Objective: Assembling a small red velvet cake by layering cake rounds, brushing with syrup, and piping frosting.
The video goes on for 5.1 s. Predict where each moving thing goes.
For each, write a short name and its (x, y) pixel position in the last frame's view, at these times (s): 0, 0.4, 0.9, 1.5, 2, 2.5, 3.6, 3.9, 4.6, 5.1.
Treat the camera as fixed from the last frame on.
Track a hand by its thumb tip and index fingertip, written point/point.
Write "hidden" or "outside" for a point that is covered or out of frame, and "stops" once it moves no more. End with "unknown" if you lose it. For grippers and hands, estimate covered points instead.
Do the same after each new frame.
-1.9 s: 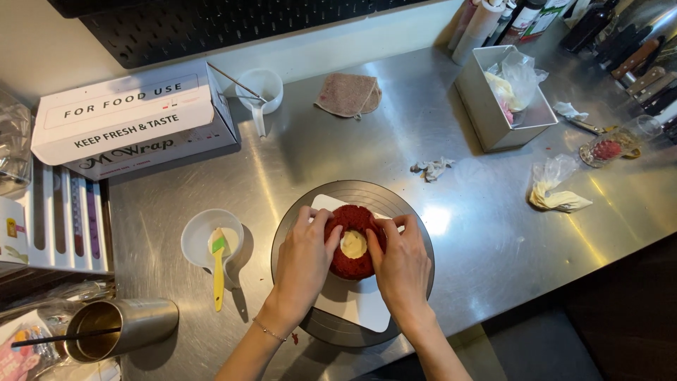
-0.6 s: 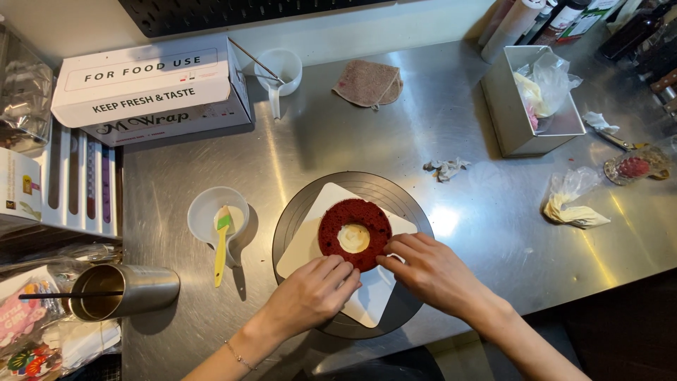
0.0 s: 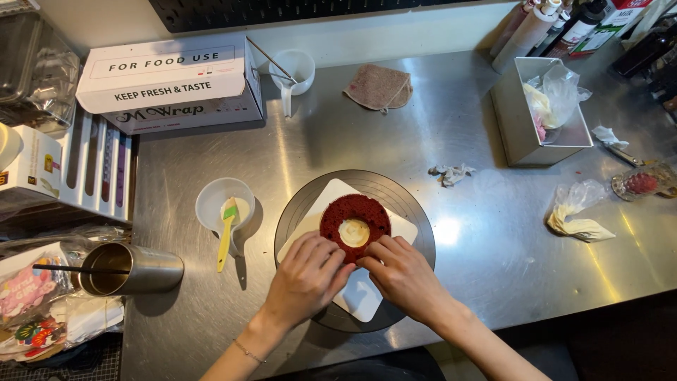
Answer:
left hand: (356, 265)/(344, 257) (348, 254)/(325, 249) (346, 237)/(326, 234) (330, 221)/(342, 208) (334, 215)/(352, 206) (352, 237)/(366, 230) (387, 238)/(388, 232) (389, 238)/(389, 230) (332, 221)/(342, 214) (316, 224)/(328, 221)
right hand: (366, 264)/(363, 263) (361, 257)/(357, 261) (362, 260)/(349, 256) (382, 226)/(375, 217) (380, 221)/(363, 211) (398, 223)/(388, 234) (404, 239)/(389, 226) (404, 236)/(392, 221) (369, 214)/(362, 207) (367, 209)/(357, 205)

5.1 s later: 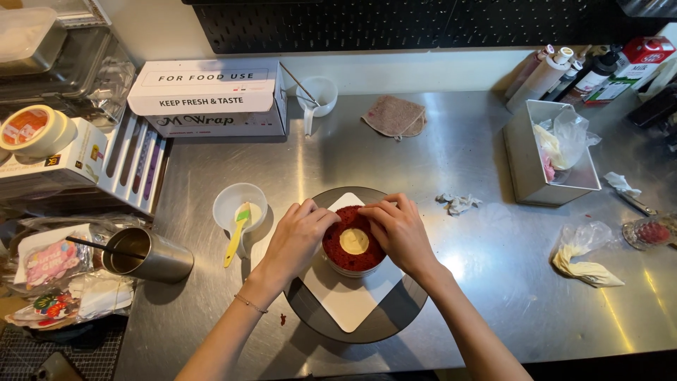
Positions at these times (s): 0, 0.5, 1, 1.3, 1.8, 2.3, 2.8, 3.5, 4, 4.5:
white plastic syrup cup with handle: (240, 208) (240, 208) (240, 208) (240, 208) (240, 208) (240, 208) (240, 208) (230, 207) (287, 218) (327, 213)
yellow and green pastry brush: (237, 234) (237, 234) (237, 234) (237, 234) (237, 234) (237, 234) (237, 234) (256, 198) (324, 223) (372, 183)
left hand: (321, 229)/(333, 227) (328, 225)/(336, 225) (329, 260)/(330, 255) (339, 267)/(329, 269) (353, 266)/(336, 267) (345, 225)/(351, 218) (183, 279)/(181, 265) (242, 244)/(236, 246) (295, 270)/(266, 283) (336, 264)/(307, 280)
right hand: (370, 220)/(361, 215) (367, 217)/(353, 217) (385, 235)/(376, 241) (382, 253)/(377, 261) (376, 260)/(367, 261) (370, 229)/(369, 226) (349, 248)/(344, 235) (259, 190)/(258, 193) (328, 216)/(334, 215) (369, 165)/(377, 182)

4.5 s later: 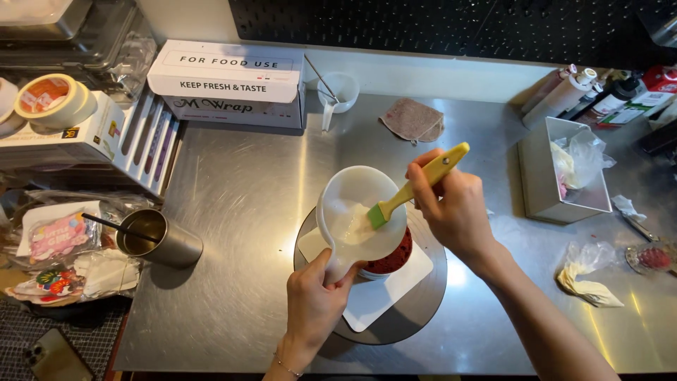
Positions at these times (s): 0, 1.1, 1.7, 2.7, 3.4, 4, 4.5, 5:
white plastic syrup cup with handle: (361, 214) (301, 204) (307, 211) (352, 223) (293, 212) (295, 220) (296, 223) (335, 221)
yellow and green pastry brush: (413, 188) (420, 192) (445, 232) (383, 234) (418, 263) (419, 268) (439, 263) (476, 218)
left hand: (362, 265)/(334, 279) (313, 248)/(292, 274) (316, 256)/(291, 281) (350, 272)/(331, 282) (304, 257)/(283, 277) (306, 267)/(283, 289) (310, 269)/(287, 290) (337, 272)/(314, 285)
right hand: (413, 170)/(416, 188) (440, 170)/(431, 182) (472, 221)/(460, 229) (378, 231)/(377, 232) (448, 256)/(434, 259) (443, 257)/(428, 261) (460, 244)/(443, 258) (500, 194)/(478, 210)

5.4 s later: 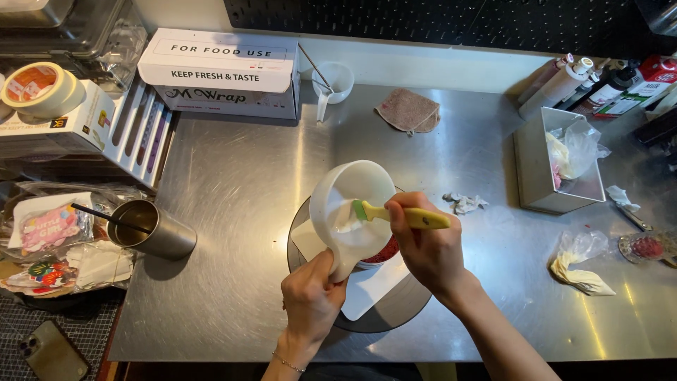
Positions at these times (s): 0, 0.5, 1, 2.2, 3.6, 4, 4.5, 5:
white plastic syrup cup with handle: (352, 208) (327, 213) (303, 222) (297, 206) (284, 220) (283, 217) (335, 219) (575, 372)
yellow and green pastry brush: (394, 215) (470, 200) (447, 200) (445, 215) (416, 228) (465, 244) (528, 306) outside
left hand: (336, 264)/(329, 276) (333, 264)/(314, 268) (317, 269)/(289, 296) (303, 253)/(272, 275) (298, 267)/(275, 291) (288, 266)/(264, 283) (327, 273)/(291, 295) outside
right hand: (398, 204)/(395, 206) (506, 173)/(489, 189) (455, 174)/(448, 194) (465, 201)/(449, 208) (441, 213)/(426, 223) (514, 254)/(484, 247) (584, 361)/(549, 328) outside

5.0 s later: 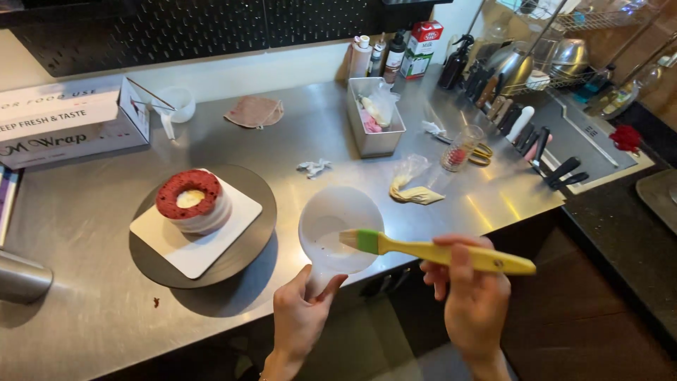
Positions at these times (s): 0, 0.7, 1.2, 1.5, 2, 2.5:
white plastic syrup cup with handle: (341, 230) (211, 207) (90, 203) (95, 198) (209, 190) (499, 237)
yellow and green pastry brush: (434, 252) (249, 168) (232, 133) (217, 134) (333, 156) (640, 317)
left hand: (341, 279)/(313, 295) (227, 254)/(200, 281) (111, 243)/(90, 270) (114, 238)/(93, 264) (215, 240)/(206, 244) (482, 279)/(451, 280)
right hand: (457, 245)/(433, 243) (256, 137)/(252, 161) (234, 105)/(235, 125) (214, 112)/(219, 132) (377, 150)/(353, 152) outside/(668, 326)

